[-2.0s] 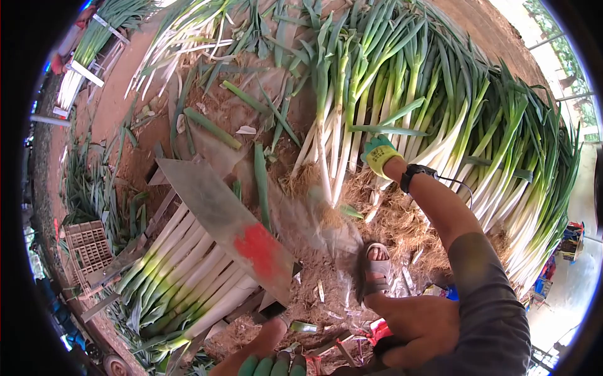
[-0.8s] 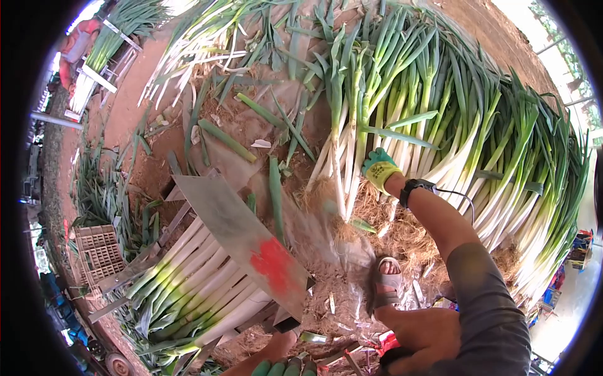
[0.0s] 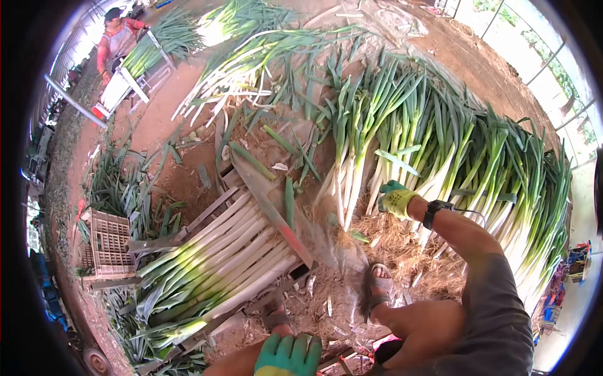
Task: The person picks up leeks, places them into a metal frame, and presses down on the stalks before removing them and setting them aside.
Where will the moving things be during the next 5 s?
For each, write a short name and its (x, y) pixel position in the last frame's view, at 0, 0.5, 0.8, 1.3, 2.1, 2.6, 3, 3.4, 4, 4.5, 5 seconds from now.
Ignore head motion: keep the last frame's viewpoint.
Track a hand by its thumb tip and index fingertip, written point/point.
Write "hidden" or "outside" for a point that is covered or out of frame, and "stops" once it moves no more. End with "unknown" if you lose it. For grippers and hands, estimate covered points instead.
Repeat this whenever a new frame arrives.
long leek with roots: (386, 169) (415, 236) hidden hidden outside (238, 356) (216, 350) (229, 355) (214, 369) outside (178, 371)
long leek with roots: (394, 169) (431, 234) hidden hidden outside outside outside outside outside outside outside
left hand: (309, 365)/(312, 339) outside outside outside outside/(281, 375) (262, 366)/(268, 352) (240, 360)/(246, 346) (249, 365)/(255, 348) outside/(238, 353) outside/(215, 374) outside/(193, 361)
right hand: (393, 205)/(389, 205) (436, 282)/(416, 283) unknown

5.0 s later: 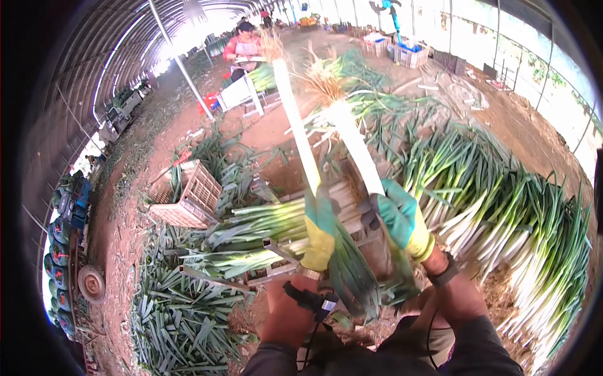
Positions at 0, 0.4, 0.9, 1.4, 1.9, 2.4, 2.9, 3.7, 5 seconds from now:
long leek with roots: (316, 188) (360, 191) (373, 203) (377, 199) (384, 220) (348, 229) (350, 219) (381, 219) (361, 281)
long leek with roots: (388, 230) (384, 220) (393, 216) (388, 211) (396, 219) (384, 210) (401, 222) (399, 219) (375, 282)
left hand: (324, 192)/(327, 187) (362, 206)/(363, 200) (399, 230)/(373, 208) (397, 230)/(374, 205) (396, 234)/(377, 201) (362, 234)/(356, 227) (363, 226)/(360, 215) (390, 233)/(382, 221) (394, 273)/(375, 256)
right hand: (377, 196)/(366, 188) (381, 169)/(367, 172) (401, 159)/(385, 168) (381, 174)/(381, 171) (398, 160)/(380, 166) (395, 161)/(386, 162) (412, 159)/(403, 157) (406, 171)/(394, 161) (319, 250)/(329, 184)

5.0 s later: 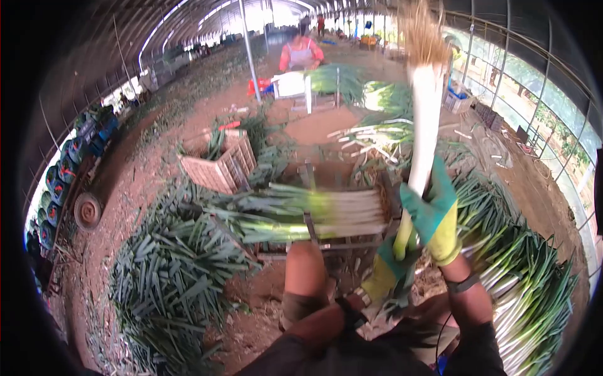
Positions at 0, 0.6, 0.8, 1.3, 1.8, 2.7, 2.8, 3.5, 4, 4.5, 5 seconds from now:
long leek with roots: (403, 240) (154, 83) (142, 71) (288, 201) (302, 198) (304, 204) (305, 203) (308, 192) (314, 194) stops
long leek with roots: (413, 243) (193, 71) (166, 69) (287, 207) (302, 203) (303, 210) (304, 209) (308, 198) (314, 200) stops
left hand: (417, 252)/(405, 237) (220, 91)/(194, 72) (187, 75)/(171, 58) (270, 191)/(273, 185) (291, 183)/(294, 179) (304, 191)/(299, 184) (302, 191)/(298, 184) (312, 190)/(304, 178) (402, 215)/(415, 193) (398, 217)/(404, 211) (403, 232)/(406, 223)
right hand: (404, 189)/(417, 155) (381, 8)/outside (373, 30)/(366, 13) (349, 182)/(345, 180) (353, 178)/(351, 180) (361, 185)/(356, 193) (361, 185)/(356, 193) (377, 186)/(369, 196) (405, 211)/(398, 209) (476, 192)/(469, 188) (487, 206)/(485, 205)

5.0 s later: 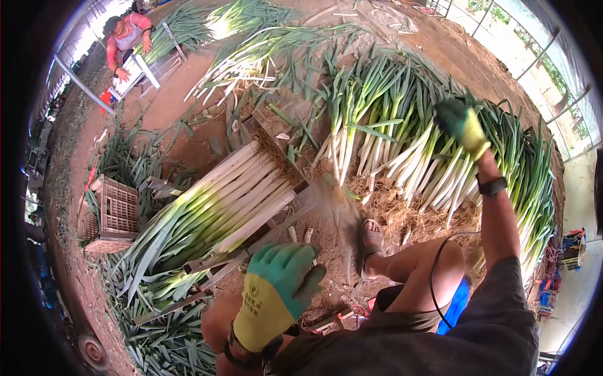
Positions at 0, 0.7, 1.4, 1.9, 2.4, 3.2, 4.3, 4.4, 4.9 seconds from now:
leek with short leaves: hidden (333, 117) (333, 117) (337, 119) (337, 114) (347, 124) (342, 112) (345, 110) (357, 117)
bunch of leeks: hidden (340, 122) (340, 122) (344, 127) (346, 122) (356, 131) (346, 122) (350, 119) (363, 122)
left hand: (316, 270)/(312, 253) (310, 250)/(309, 225) (301, 241)/(303, 223) (296, 242)/(300, 224) (292, 242)/(296, 222) (288, 248)/(290, 229) (284, 246)/(284, 223) (285, 250)/(285, 224) (297, 285)/(294, 267)
right hand: (440, 113)/(434, 109) (328, 172)/(338, 163) (346, 162)/(336, 160) (343, 161)/(340, 159) (344, 160)/(337, 156) (340, 176)/(337, 174) (332, 154)/(327, 151) (337, 153)/(332, 148) (421, 96)/(409, 79)

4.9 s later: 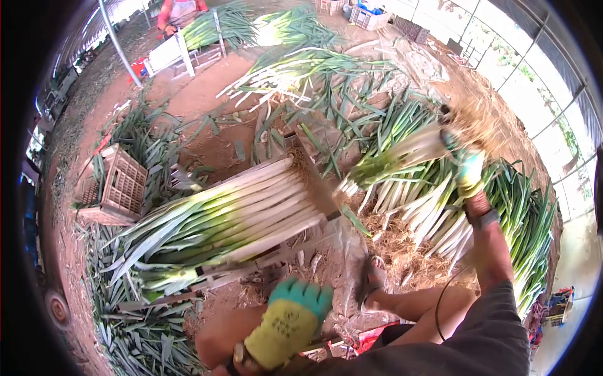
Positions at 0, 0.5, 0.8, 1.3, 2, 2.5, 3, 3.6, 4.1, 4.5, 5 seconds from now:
leek with short leaves: (391, 158) (413, 280) (387, 300) (119, 353) (127, 251) (205, 245) (222, 246) (232, 252) (236, 249) hidden hidden
bunch of leeks: (396, 164) (442, 289) (421, 299) (439, 271) (430, 253) (436, 237) (436, 241) (421, 239) (423, 241) (404, 263) (396, 279)
left hand: (322, 309)/(325, 292) (391, 327)/(388, 300) (395, 338)/(393, 321) outside (134, 257)/(131, 238) (202, 244)/(202, 238) (231, 235)/(227, 235) (247, 246)/(245, 243) (252, 248)/(247, 246) (362, 268)/(357, 237) (414, 295)/(374, 250)
right hand: (457, 153)/(449, 135) (572, 254)/(565, 243) (531, 243)/(539, 228) (569, 254)/(562, 239) (588, 197)/(559, 167) (552, 192)/(532, 164) (541, 194)/(524, 166) (534, 185)/(512, 160) (533, 189)/(512, 164) (501, 188)/(481, 175) (456, 213)/(453, 195)

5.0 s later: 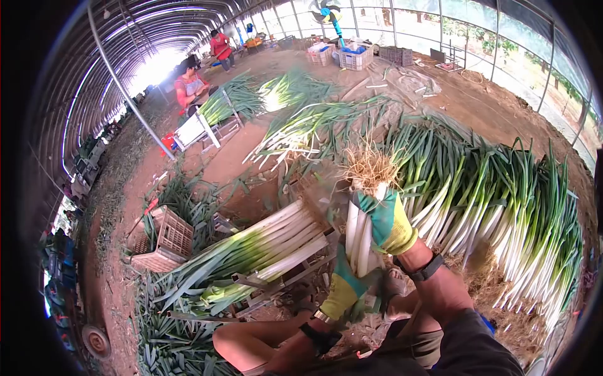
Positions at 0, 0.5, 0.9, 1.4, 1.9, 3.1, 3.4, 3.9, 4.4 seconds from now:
bunch of leeks: (360, 258) (355, 260) (356, 255) (343, 266) (93, 305) (255, 250) (263, 248) (268, 254) (263, 260)
left hand: (381, 272)/(343, 241) (375, 274)/(338, 239) (378, 273)/(346, 242) (359, 267)/(328, 249) (72, 283)/(78, 290) (266, 257)/(263, 237) (270, 260)/(273, 241) (250, 265)/(249, 265) (252, 263)/(251, 265)
right hand: (358, 193)/(355, 184) (369, 181)/(368, 180) (361, 187)/(357, 184) (335, 228)/(333, 206) (352, 208)/(345, 198) (315, 263)/(316, 255) (281, 242)/(278, 228) (290, 247)/(290, 244) (301, 216)/(293, 210)

